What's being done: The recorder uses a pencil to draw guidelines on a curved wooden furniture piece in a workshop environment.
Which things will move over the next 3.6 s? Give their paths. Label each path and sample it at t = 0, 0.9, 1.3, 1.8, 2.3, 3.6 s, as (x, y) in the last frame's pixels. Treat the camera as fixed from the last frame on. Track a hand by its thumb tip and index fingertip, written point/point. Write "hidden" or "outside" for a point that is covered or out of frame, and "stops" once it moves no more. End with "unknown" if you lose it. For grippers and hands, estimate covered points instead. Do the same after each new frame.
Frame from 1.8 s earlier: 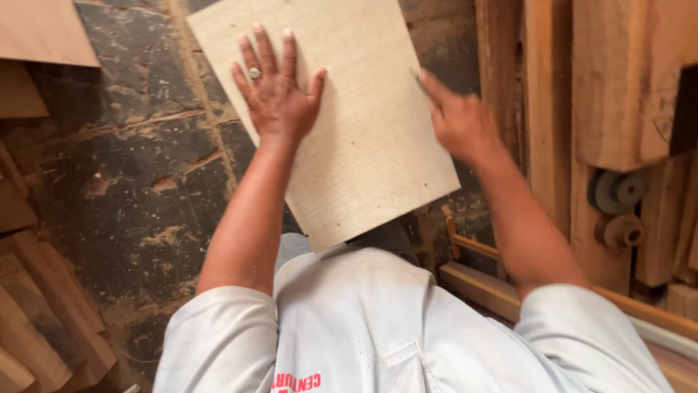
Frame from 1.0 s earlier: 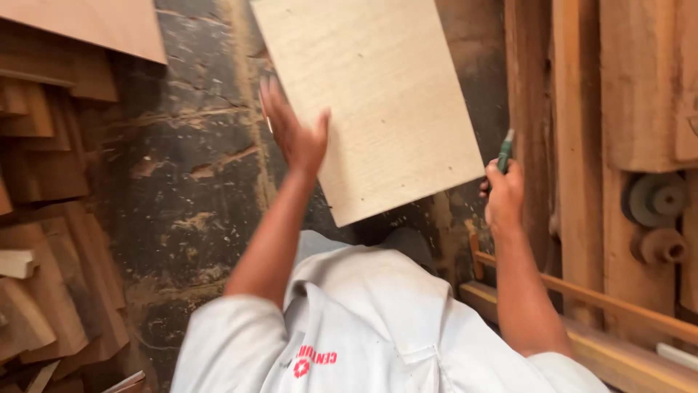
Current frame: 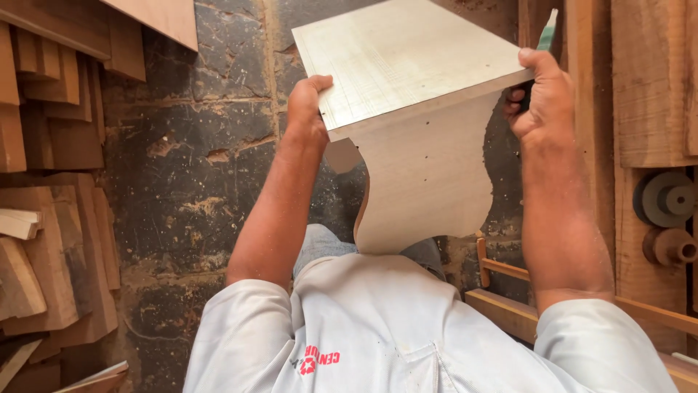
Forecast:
pale plywood stool with curved sides: (412, 126) (405, 115) (402, 114) (401, 112) (403, 109) (417, 129)
green-handled marking knife: (545, 39) (535, 34) (475, 103) (411, 142) (357, 113) (367, 141)
left hand: (325, 77)/(331, 78) (379, 64)/(369, 55) (375, 51)/(365, 49) (373, 52)/(369, 52) (373, 51)/(365, 51) (401, 85)/(379, 73)
right hand: (524, 54)/(524, 64) (514, 37)/(518, 44) (460, 111)/(467, 106) (410, 152)/(411, 146) (368, 130)/(353, 95) (378, 155)/(364, 127)

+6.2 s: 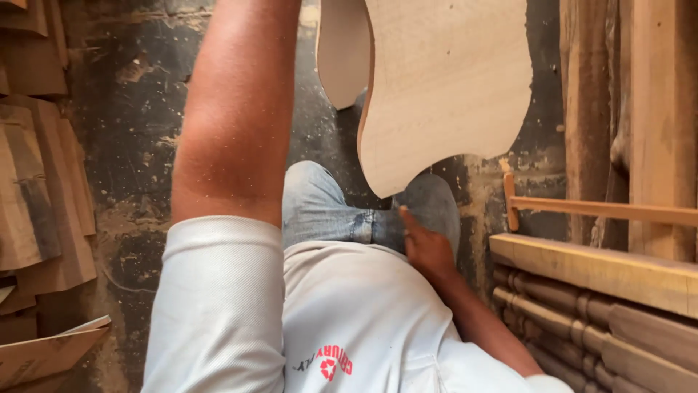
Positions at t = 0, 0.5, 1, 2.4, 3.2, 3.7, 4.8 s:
green-handled marking knife: (404, 218) (455, 73) outside outside outside outside hidden
right hand: (409, 231)/(405, 203) (454, 79)/(459, 65) outside outside outside outside (376, 93)/(376, 64)

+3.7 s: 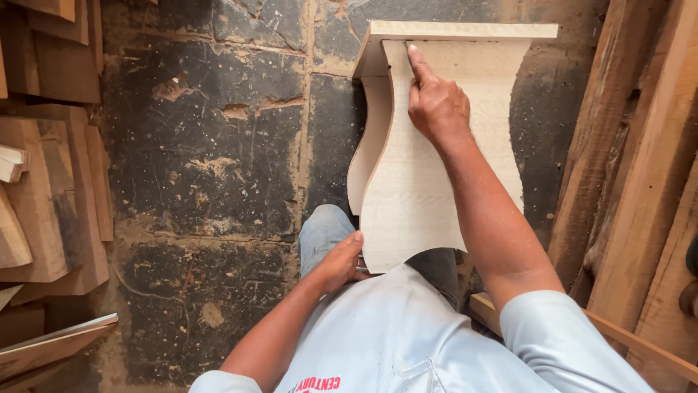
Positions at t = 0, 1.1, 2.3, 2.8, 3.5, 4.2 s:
pale plywood stool with curved sides: (442, 142) (455, 180) (450, 155) (450, 149) (453, 147) (444, 147)
green-handled marking knife: (411, 60) hidden (419, 209) (446, 115) (431, 174) (444, 60)
left hand: (360, 232)/(374, 233) (367, 225)/(384, 229) (364, 228)/(375, 225) (361, 230)/(371, 223) (357, 227)/(367, 221) (390, 158)/(378, 136)
right hand: (419, 83)/(414, 46) (401, 277)/(405, 244) (422, 226)/(423, 196) (448, 137)/(453, 100) (434, 197)/(434, 164) (449, 81)/(453, 43)

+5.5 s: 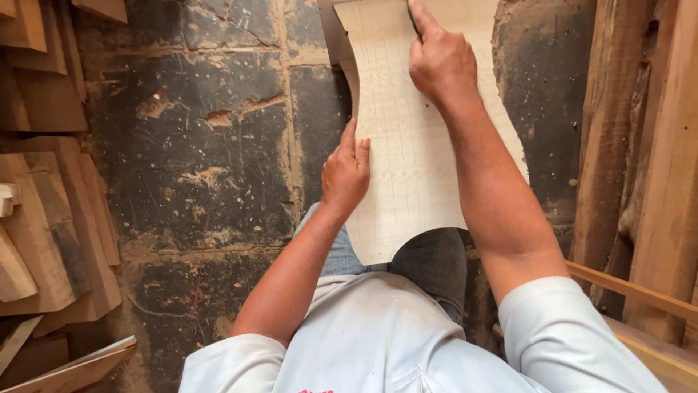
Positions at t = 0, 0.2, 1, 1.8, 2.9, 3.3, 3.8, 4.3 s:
pale plywood stool with curved sides: (420, 115) (427, 120) (418, 116) (435, 132) (435, 117) (416, 131) (414, 113) (427, 133)
green-handled marking knife: (414, 22) (422, 58) (445, 21) (450, 243) (459, 188) (471, 133) (451, 18) (477, 256)
left hand: (366, 139)/(351, 119) (368, 136)/(353, 114) (367, 140)/(352, 119) (365, 134)/(352, 115) (364, 125)/(350, 106) (374, 113)/(342, 81) (378, 103)/(341, 69) (378, 97)/(342, 67)
right hand: (422, 40)/outside (432, 84)/(425, 45) (450, 42)/outside (457, 256)/(450, 224) (465, 207)/(463, 172) (473, 153)/(477, 118) (457, 40)/outside (488, 269)/(487, 236)

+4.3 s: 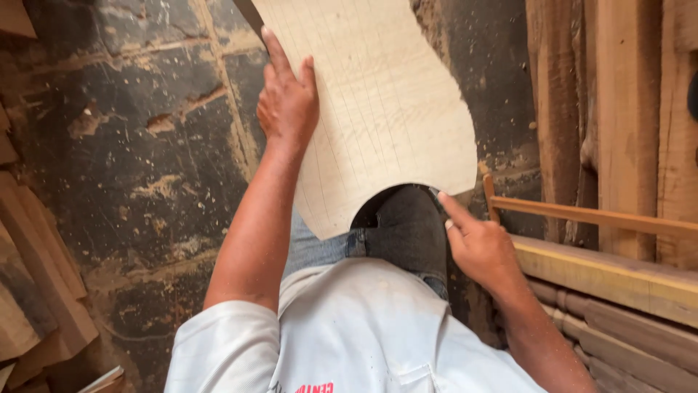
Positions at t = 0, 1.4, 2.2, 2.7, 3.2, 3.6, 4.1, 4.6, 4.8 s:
pale plywood stool with curved sides: (369, 87) (359, 73) (367, 80) (346, 71) (350, 72) (365, 93) (361, 79) (364, 93) (371, 92)
green-handled marking knife: (440, 202) (420, 37) (443, 186) outside (405, 0) (446, 158) (446, 80) (446, 102) (466, 178)
left hand: (310, 59)/(263, 30) (302, 53)/(254, 24) (301, 52)/(253, 23) (302, 59)/(255, 30) (300, 59)/(251, 29) (297, 61)/(252, 34) (292, 54)/(244, 26) (297, 56)/(251, 27) (298, 57)/(253, 25)
right hand: (452, 213)/(445, 180) (426, 60)/(422, 12) (452, 200)/(442, 167) outside (416, 20)/outside (457, 181)/(450, 148) (454, 105)/(454, 65) (459, 122)/(450, 86) (477, 199)/(469, 169)

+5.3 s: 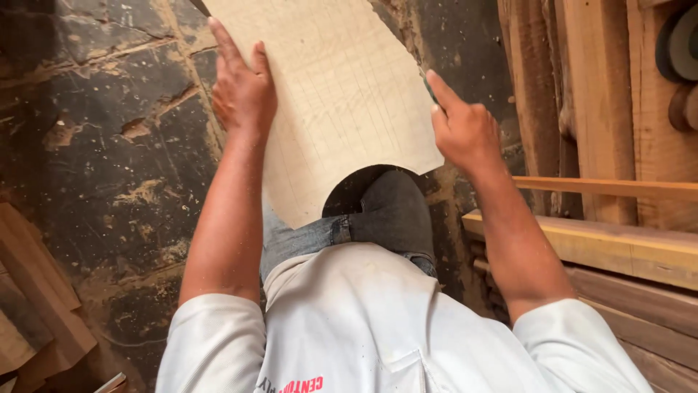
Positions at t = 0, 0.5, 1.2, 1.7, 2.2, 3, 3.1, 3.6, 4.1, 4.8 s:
pale plywood stool with curved sides: (336, 76) (342, 82) (342, 76) (357, 89) (365, 83) (333, 83) (328, 80) (346, 87) (337, 81) (339, 86)
green-handled marking knife: (431, 91) (442, 145) (277, 155) (297, 177) (404, 194) (359, 147) (328, 165) (319, 147) (420, 163) (285, 163)
left hand: (256, 46)/(203, 23) (259, 51)/(208, 24) (282, 70)/(273, 58) (295, 64)/(291, 57) (280, 92)/(279, 76) (267, 175)/(277, 163) (266, 172)/(273, 158) (276, 144)/(281, 134) (267, 148)/(272, 133) (265, 151)/(275, 137)
right hand: (436, 110)/(433, 73) (456, 164)/(445, 133) (290, 173)/(271, 138) (308, 197)/(292, 156) (400, 215)/(400, 191) (371, 161)/(359, 136) (340, 177)/(325, 145) (329, 167)/(318, 135) (407, 175)/(412, 151) (304, 188)/(281, 153)

